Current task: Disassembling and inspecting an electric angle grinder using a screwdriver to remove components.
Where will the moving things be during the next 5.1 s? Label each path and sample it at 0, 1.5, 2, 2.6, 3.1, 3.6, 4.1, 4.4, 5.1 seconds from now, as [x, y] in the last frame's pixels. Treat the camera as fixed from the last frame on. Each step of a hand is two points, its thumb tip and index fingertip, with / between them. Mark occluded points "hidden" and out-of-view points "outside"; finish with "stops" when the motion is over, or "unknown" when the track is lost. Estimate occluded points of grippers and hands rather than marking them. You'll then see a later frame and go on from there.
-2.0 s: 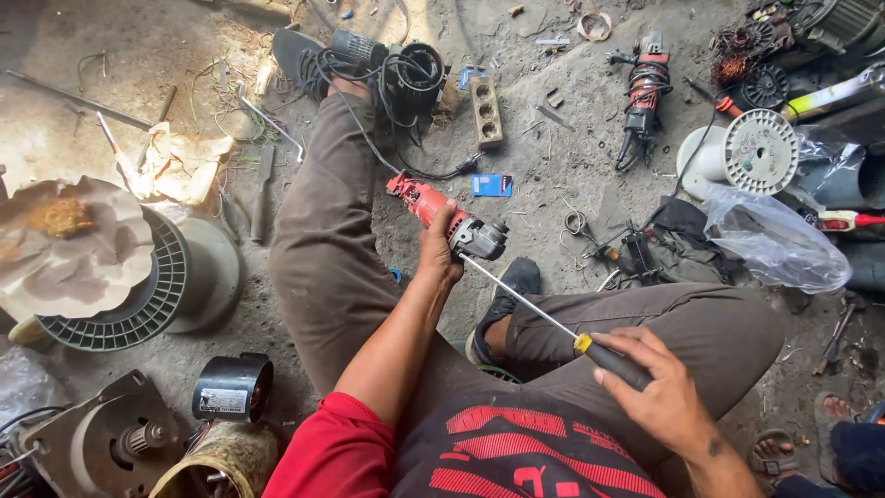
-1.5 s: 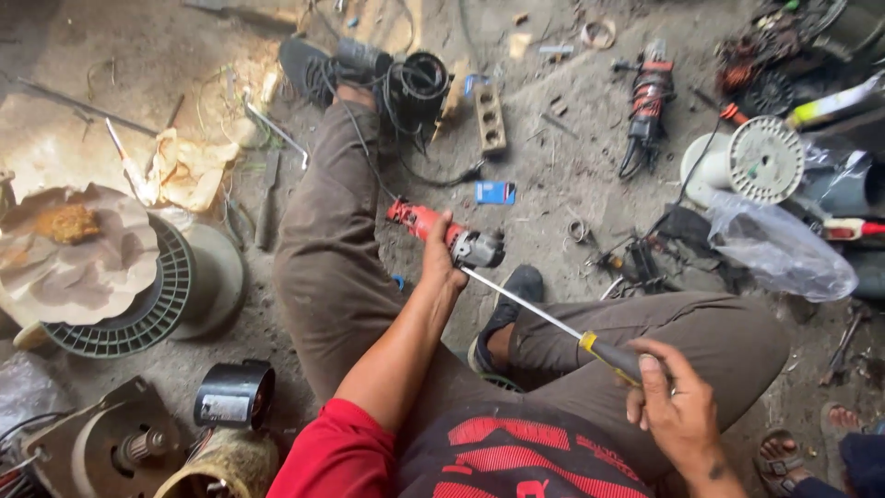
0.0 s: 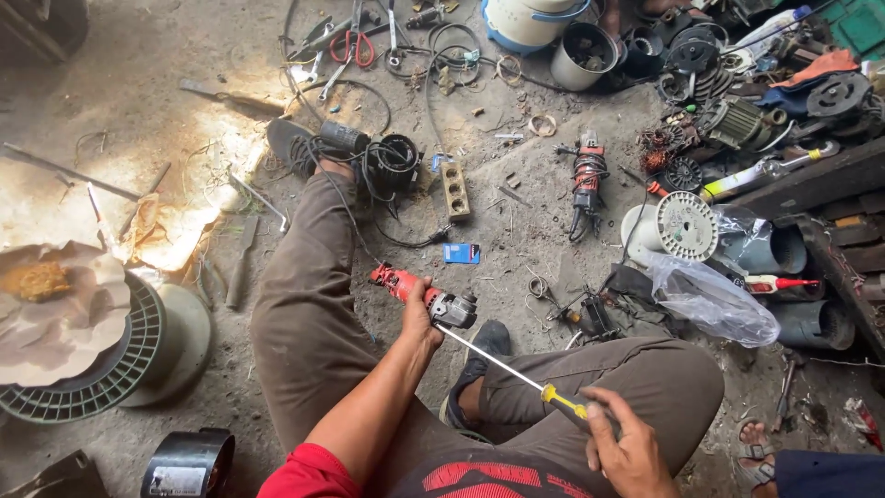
right hand: [591, 413]/[581, 398] [582, 439]/[587, 404] [589, 415]/[576, 414] [578, 446]/[583, 413] [580, 453]/[586, 410] [575, 447]/[581, 413] [565, 440]/[566, 420] [573, 446]/[568, 403] [561, 440]/[557, 406]

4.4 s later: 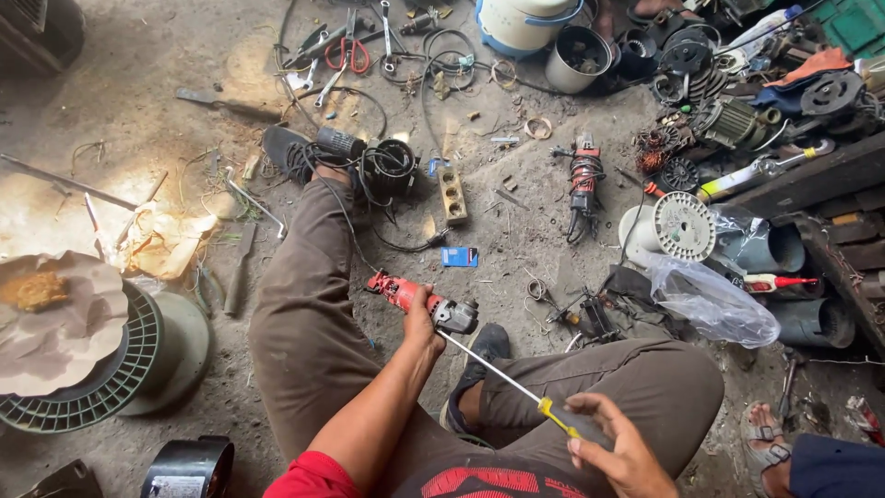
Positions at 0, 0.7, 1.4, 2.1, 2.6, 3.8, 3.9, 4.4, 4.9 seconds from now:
left hand: [425, 287]/[428, 293] [429, 286]/[434, 291] [420, 283]/[428, 292] [412, 277]/[422, 285] [417, 278]/[425, 286] [391, 298]/[401, 306] stops
right hand: [572, 448]/[567, 405] [560, 442]/[555, 408] [555, 418]/[538, 423] [554, 446]/[545, 408] [544, 437]/[536, 419] [559, 450]/[546, 415] [544, 450]/[531, 420] [525, 451]/[498, 419] [519, 453]/[493, 421]

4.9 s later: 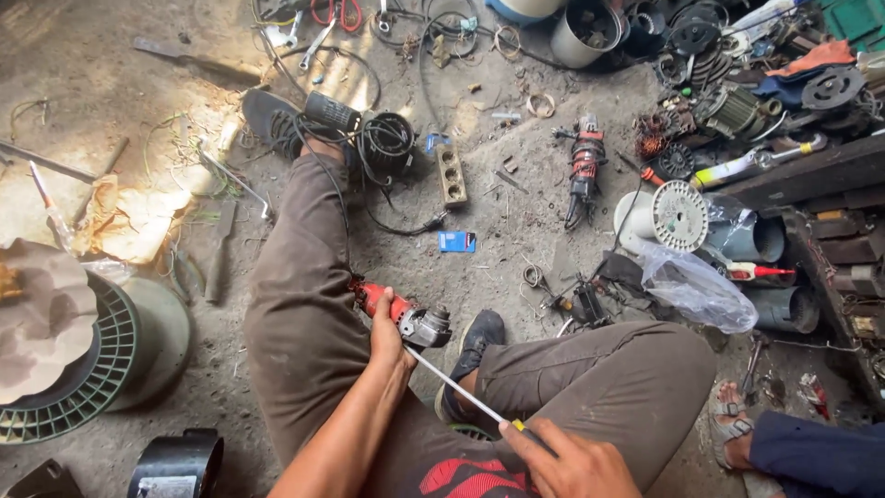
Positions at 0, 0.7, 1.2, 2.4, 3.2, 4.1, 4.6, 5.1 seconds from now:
left hand: [386, 292]/[399, 300] [404, 286]/[411, 289] [463, 316]/[462, 329] [499, 346]/[483, 332] [446, 295]/[475, 311] [383, 221]/[385, 224] [368, 238]/[384, 260] [364, 237]/[384, 255]
right hand: [534, 463]/[508, 431] [568, 469]/[556, 440] [518, 417]/[506, 388] [592, 425]/[566, 400] [548, 342]/[507, 371] [658, 295]/[660, 270] [635, 229]/[644, 232] [528, 224]/[524, 217]

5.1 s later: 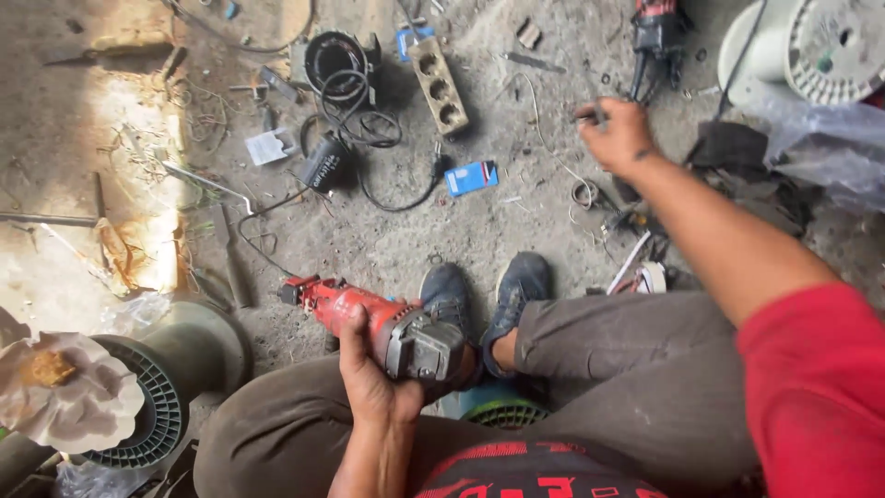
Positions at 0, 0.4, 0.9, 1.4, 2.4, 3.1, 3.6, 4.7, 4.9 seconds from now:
left hand: [355, 314]/[391, 302] [361, 317]/[396, 296] [362, 307]/[410, 295] [370, 303]/[398, 287] [369, 315]/[411, 276] [399, 289]/[414, 271] [390, 300]/[413, 283] [403, 298]/[414, 287] [402, 299]/[413, 286]
right hand: [588, 127]/[581, 116] [508, 110]/[507, 94] [540, 198]/[531, 192] [498, 361]/[490, 355] [461, 369]/[457, 349] [508, 364]/[516, 348] [734, 450]/[719, 406] [760, 438]/[755, 360] [745, 434]/[725, 368]

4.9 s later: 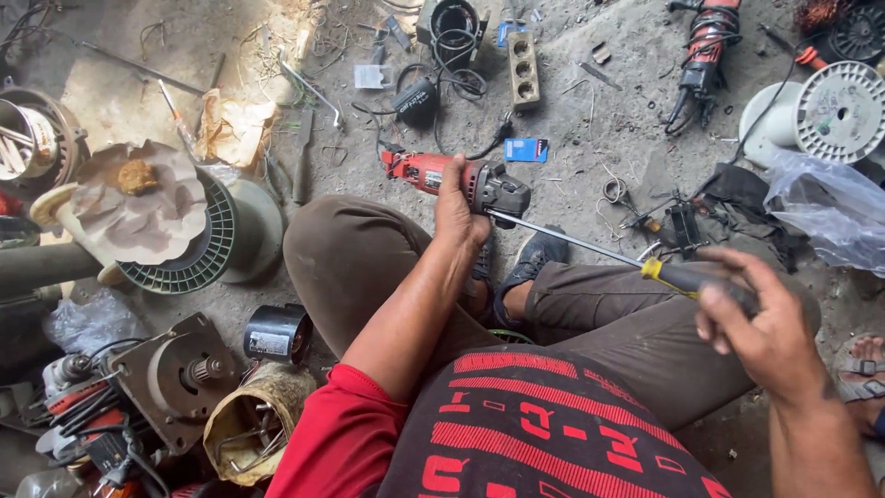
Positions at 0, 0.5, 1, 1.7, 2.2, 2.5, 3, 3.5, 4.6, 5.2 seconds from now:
left hand: [456, 158]/[464, 161] [449, 159]/[461, 160] [439, 156]/[455, 158] [440, 154]/[463, 155] [453, 152]/[475, 156] [456, 156]/[478, 160] [453, 159]/[482, 167] [461, 161]/[483, 167] [466, 151]/[502, 162] [450, 144]/[460, 154]
right hand: [708, 297]/[703, 253] [690, 321]/[697, 261] [675, 322]/[674, 277] [651, 346]/[651, 297] [632, 337]/[633, 296] [604, 353]/[593, 345] [602, 355]/[597, 338] [602, 341]/[587, 357] [549, 213]/[533, 216] [602, 287]/[611, 247]

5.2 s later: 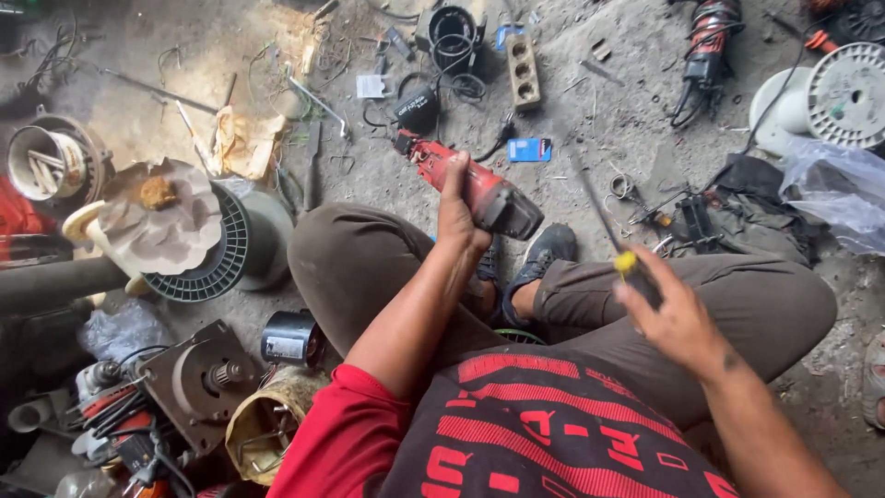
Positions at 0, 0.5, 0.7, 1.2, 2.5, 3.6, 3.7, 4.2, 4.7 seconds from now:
left hand: [460, 156]/[472, 165] [444, 161]/[458, 162] [443, 161]/[456, 163] [455, 159]/[473, 162] [443, 157]/[456, 159] [405, 156]/[426, 160] [404, 155]/[427, 157] [419, 171]/[441, 171] [433, 177]/[461, 182]
right hand: [615, 295]/[623, 254] [634, 358]/[630, 319] [632, 359]/[627, 319] [643, 351]/[619, 343] [621, 347]/[628, 321] [611, 349]/[582, 303] [605, 341]/[580, 301] [636, 345]/[602, 310] [645, 223]/[658, 194]

